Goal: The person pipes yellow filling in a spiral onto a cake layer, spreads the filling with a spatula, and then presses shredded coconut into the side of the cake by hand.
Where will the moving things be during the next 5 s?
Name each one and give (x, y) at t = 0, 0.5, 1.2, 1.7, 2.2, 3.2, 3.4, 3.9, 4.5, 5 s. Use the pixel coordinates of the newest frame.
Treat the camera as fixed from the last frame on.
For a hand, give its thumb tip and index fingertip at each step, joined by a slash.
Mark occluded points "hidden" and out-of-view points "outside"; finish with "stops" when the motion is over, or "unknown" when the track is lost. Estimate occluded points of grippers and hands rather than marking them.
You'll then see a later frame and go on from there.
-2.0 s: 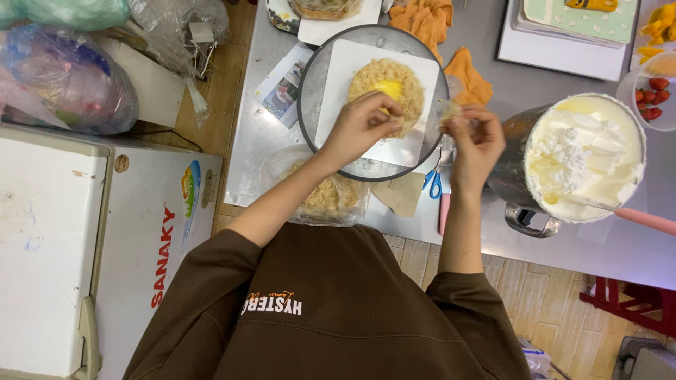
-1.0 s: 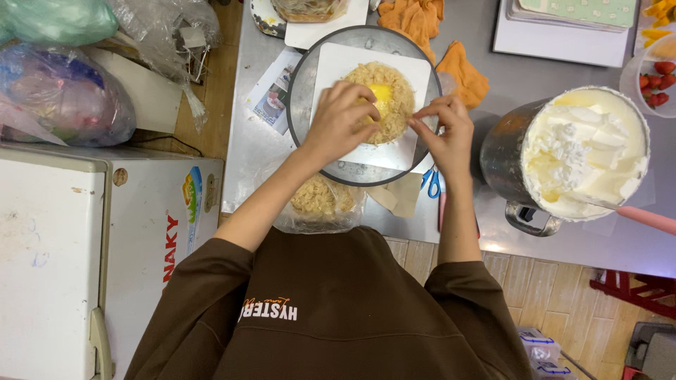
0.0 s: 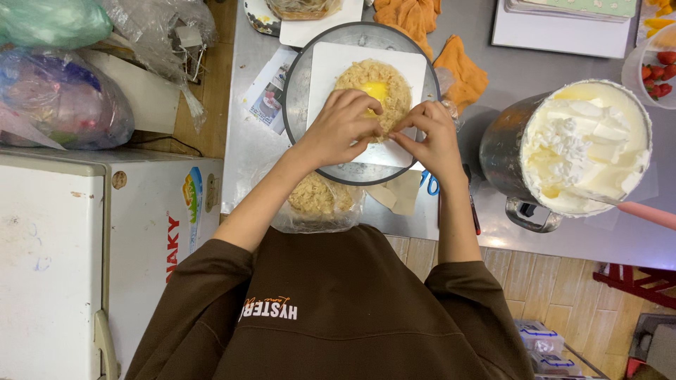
round coconut-topped cake on white square board: (373, 99) (372, 100) (369, 100) (369, 97) (367, 97) (367, 97) (367, 97) (367, 97) (362, 90) (364, 89)
left hand: (368, 140)/(375, 133) (367, 137)/(376, 129) (368, 136)/(391, 119) (370, 139)/(394, 122) (324, 103)/(328, 75) (302, 187)/(306, 177) (301, 189)/(304, 180) (331, 170)/(331, 157) (341, 98)/(335, 98) (333, 99)/(332, 89)
right hand: (390, 137)/(399, 127) (393, 150)/(400, 144) (393, 135)/(412, 127) (416, 121)/(412, 114) (419, 106)/(424, 85) (377, 175)/(373, 169) (383, 171)/(381, 163) (345, 174)/(345, 164) (382, 140)/(386, 134) (354, 117)/(363, 114)

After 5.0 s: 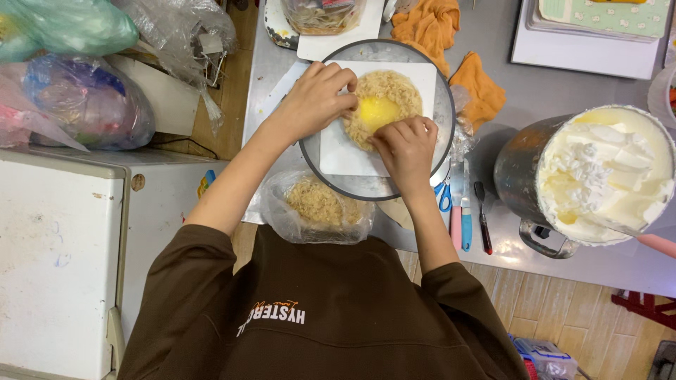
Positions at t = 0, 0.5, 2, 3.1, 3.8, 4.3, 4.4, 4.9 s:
left hand: (350, 119)/(350, 109) (352, 130)/(353, 121) (406, 149)/(409, 114) (362, 86)/(365, 79) (354, 69)/(346, 66) (298, 138)/(293, 134) (290, 148)/(287, 143) (294, 177)/(293, 167)
right hand: (371, 137)/(380, 134) (378, 151)/(385, 138) (405, 155)/(419, 137) (402, 116)/(404, 91) (402, 155)/(410, 135) (326, 208)/(324, 204) (325, 205)/(322, 200) (318, 211)/(315, 202)

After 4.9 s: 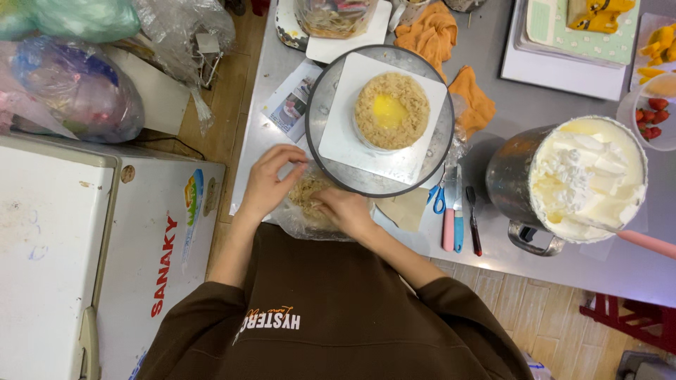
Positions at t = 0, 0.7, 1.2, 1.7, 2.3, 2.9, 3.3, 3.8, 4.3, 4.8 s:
left hand: (305, 167)/(304, 157) (371, 85)/(364, 77) (374, 105)/(373, 102) (369, 95)/(368, 86) (374, 98)/(371, 91) (398, 92)/(398, 75) (400, 80)/(393, 72) (356, 80)/(364, 71) (363, 129)/(360, 120) (376, 142)/(366, 129)
right hand: (322, 205)/(318, 197) (391, 74)/(399, 66) (388, 86)/(382, 76) (392, 92)/(385, 82) (407, 81)/(397, 72) (413, 95)/(420, 88) (412, 102)/(412, 92) (428, 102)/(431, 89) (413, 122)/(425, 121) (408, 134)/(418, 131)

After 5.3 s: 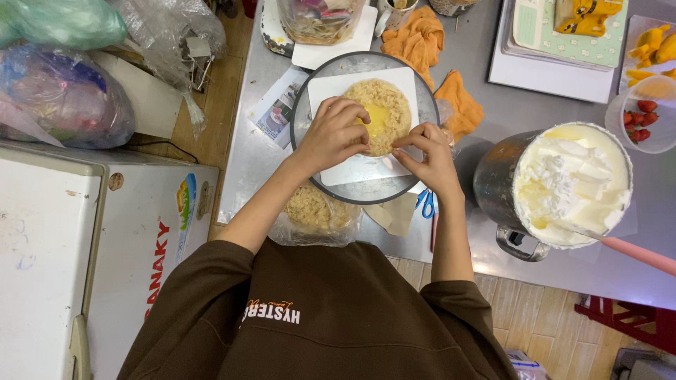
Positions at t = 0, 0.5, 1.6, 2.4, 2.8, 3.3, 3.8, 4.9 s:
left hand: (369, 155)/(360, 144) (337, 162)/(338, 138) (387, 122)/(378, 83) (382, 119)/(372, 86) (390, 126)/(383, 97) (385, 130)/(384, 91) (333, 182)/(327, 159) (326, 164)/(308, 135)
right hand: (394, 156)/(396, 145) (398, 150)/(402, 133) (393, 122)/(395, 98) (392, 114)/(399, 88) (394, 124)/(401, 95) (401, 132)/(410, 103) (380, 148)/(389, 116) (404, 173)/(414, 153)

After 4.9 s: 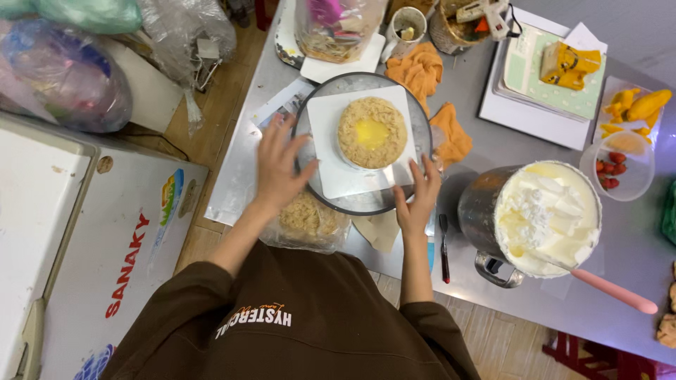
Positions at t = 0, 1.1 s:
clear plastic bag of shredded coconut: (307, 221) (245, 241)
left hand: (321, 167)/(308, 137) (180, 207)/(182, 188)
right hand: (393, 188)/(406, 169) (288, 276)/(297, 272)

